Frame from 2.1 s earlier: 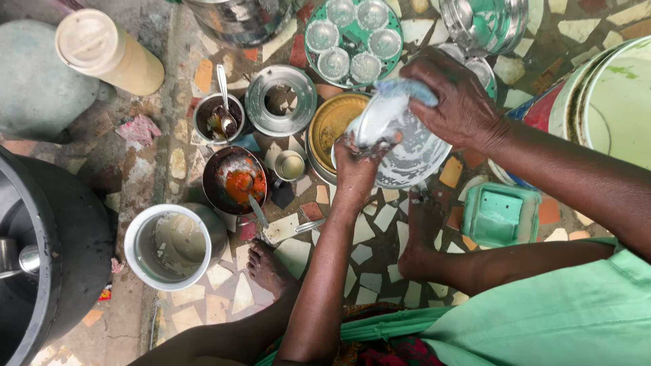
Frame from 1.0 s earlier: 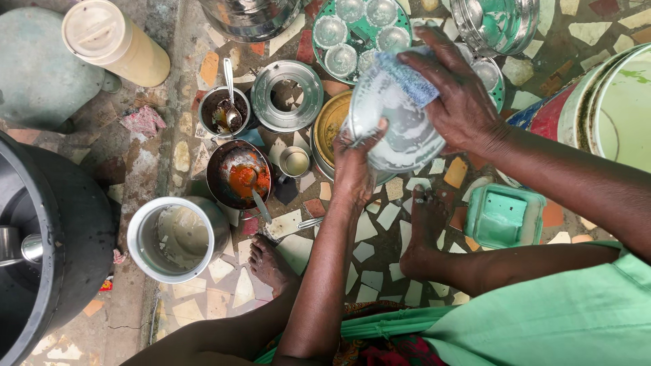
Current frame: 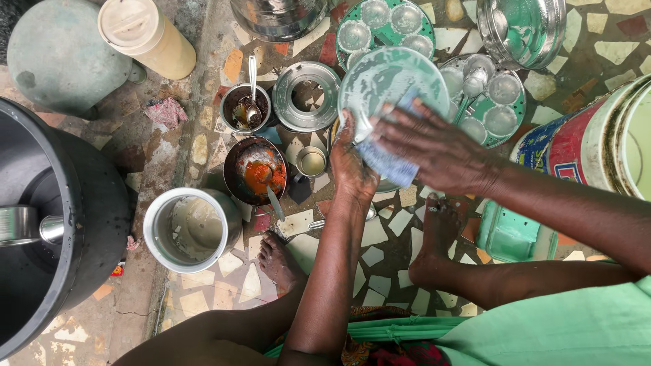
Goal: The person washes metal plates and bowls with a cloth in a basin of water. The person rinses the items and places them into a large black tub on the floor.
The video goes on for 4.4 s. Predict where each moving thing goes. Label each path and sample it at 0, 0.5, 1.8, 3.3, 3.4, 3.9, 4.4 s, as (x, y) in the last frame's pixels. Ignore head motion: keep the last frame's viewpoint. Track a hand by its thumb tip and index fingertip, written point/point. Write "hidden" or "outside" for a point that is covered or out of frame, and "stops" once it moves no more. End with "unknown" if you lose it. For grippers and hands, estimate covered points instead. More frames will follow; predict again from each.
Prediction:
round steel plate: (394, 102) (412, 115) (425, 142) (421, 115) (426, 113) (421, 128) (417, 112)
blue scrubbing cloth: (392, 153) (431, 89) (405, 154) (397, 123) (398, 131) (425, 91) (420, 113)
left hand: (346, 113)/(368, 105) (390, 127)/(384, 117) (419, 158)/(414, 145) (411, 134)/(401, 124) (410, 130)/(401, 123) (415, 140)/(407, 126) (374, 116)/(375, 114)
right hand: (404, 161)/(381, 124) (437, 113)/(408, 77) (415, 146)/(408, 128) (416, 123)/(405, 99) (410, 128)/(403, 107) (420, 106)/(403, 85) (433, 118)/(401, 94)

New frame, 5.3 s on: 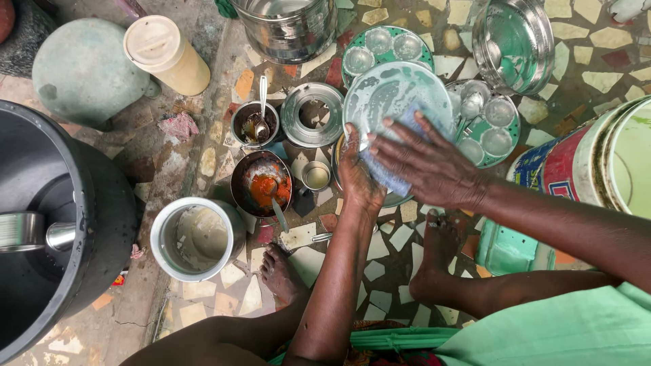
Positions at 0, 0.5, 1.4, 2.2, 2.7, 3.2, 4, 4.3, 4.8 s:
round steel plate: (398, 118) (403, 129) (398, 140) (405, 140) (385, 133) (394, 137) (403, 141) (395, 138) (390, 129)
blue scrubbing cloth: (395, 163) (456, 90) (401, 119) (400, 118) (373, 165) (397, 118) (392, 132) (394, 117) (376, 167)
left hand: (347, 124)/(371, 116) (351, 122)/(346, 131) (349, 128)/(373, 118) (356, 123)/(382, 116) (337, 123)/(369, 118) (346, 124)/(373, 119) (349, 123)/(374, 121) (347, 123)/(371, 120) (344, 116)/(369, 113)
right hand: (405, 170)/(376, 135) (433, 113)/(430, 91) (408, 155)/(385, 117) (396, 155)/(385, 112) (393, 172)/(370, 136) (403, 156)/(384, 119) (398, 160)/(380, 124) (402, 154)/(382, 118) (399, 172)/(374, 137)

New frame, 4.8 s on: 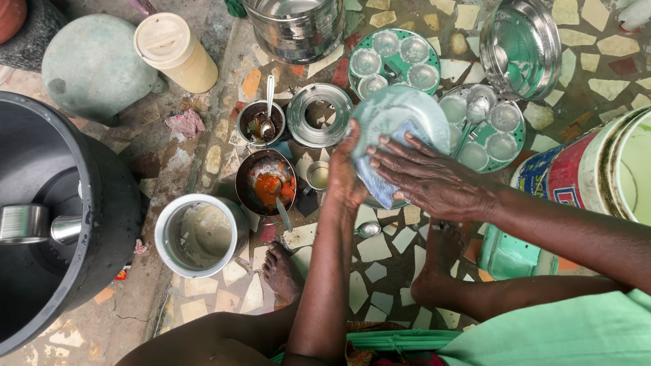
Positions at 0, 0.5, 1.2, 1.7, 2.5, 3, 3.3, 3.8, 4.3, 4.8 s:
round steel plate: (399, 136) (419, 171) (420, 178) (416, 158) (423, 153) (430, 155) (416, 148) (395, 116) (414, 137) (422, 144)
blue scrubbing cloth: (384, 173) (400, 138) (402, 152) (435, 106) (455, 83) (409, 125) (427, 109) (412, 135) (427, 103) (394, 135)
left hand: (354, 122)/(379, 121) (401, 164)/(401, 152) (404, 163)/(404, 154) (393, 159)/(386, 148) (405, 149)/(400, 136) (402, 166)/(404, 142) (388, 155)/(388, 135) (361, 127)/(362, 120) (385, 138)/(389, 129) (390, 160)/(393, 142)
right hand: (407, 178)/(383, 143) (427, 141)/(403, 114) (427, 141)/(405, 122) (428, 127)/(419, 105) (445, 110)/(454, 63) (427, 142)/(405, 110) (436, 133)/(404, 107) (428, 155)/(397, 137) (428, 139)/(410, 107) (417, 149)/(399, 115)

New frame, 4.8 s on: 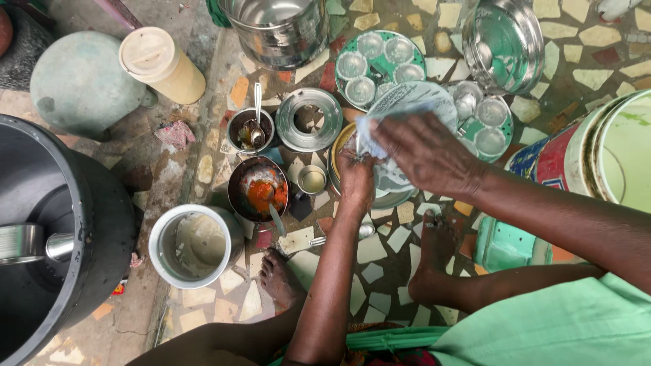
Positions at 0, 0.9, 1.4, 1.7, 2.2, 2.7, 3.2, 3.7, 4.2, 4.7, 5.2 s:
round steel plate: (409, 136) (384, 119) (401, 134) (384, 110) (405, 128) (392, 122) (412, 140) (395, 128) (388, 131) (401, 138) (380, 134)
blue scrubbing cloth: (378, 130) (391, 143) (402, 86) (384, 150) (387, 132) (400, 101) (385, 120) (395, 132) (401, 105) (379, 130) (378, 168)
left hand: (378, 155)/(380, 137) (344, 126)/(350, 114) (359, 124)/(368, 119) (335, 120)/(348, 108) (355, 125)/(365, 119) (348, 125)/(353, 120) (368, 133)/(373, 125) (354, 128)/(358, 123) (344, 129)/(342, 125) (350, 131)/(353, 137) (332, 124)/(338, 126)
right hand: (403, 142)/(381, 109) (407, 157)/(386, 130) (408, 123)/(386, 92) (403, 164)/(376, 137) (409, 155)/(376, 133) (410, 140)/(394, 108) (402, 144)/(384, 109) (409, 151)/(393, 121) (407, 145)/(386, 114) (394, 150)/(371, 124) (390, 177)/(367, 155)

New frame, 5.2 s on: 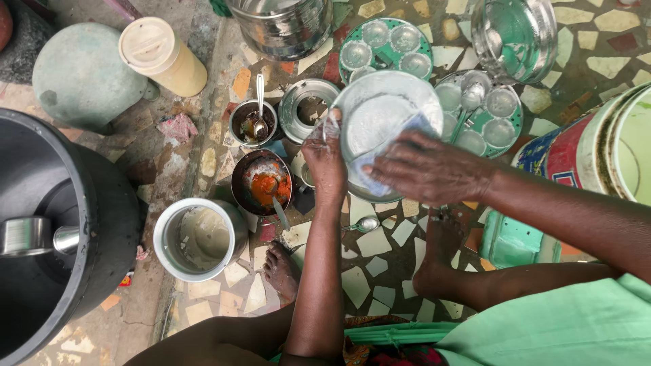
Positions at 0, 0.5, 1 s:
round steel plate: (387, 127) (374, 132) (372, 114)
blue scrubbing cloth: (384, 163) (382, 165) (389, 135)
left hand: (337, 117)/(344, 120) (320, 117)/(332, 121) (336, 127)/(348, 118)
right hand: (397, 172)/(373, 149) (402, 183)/(365, 162) (410, 153)/(380, 132)

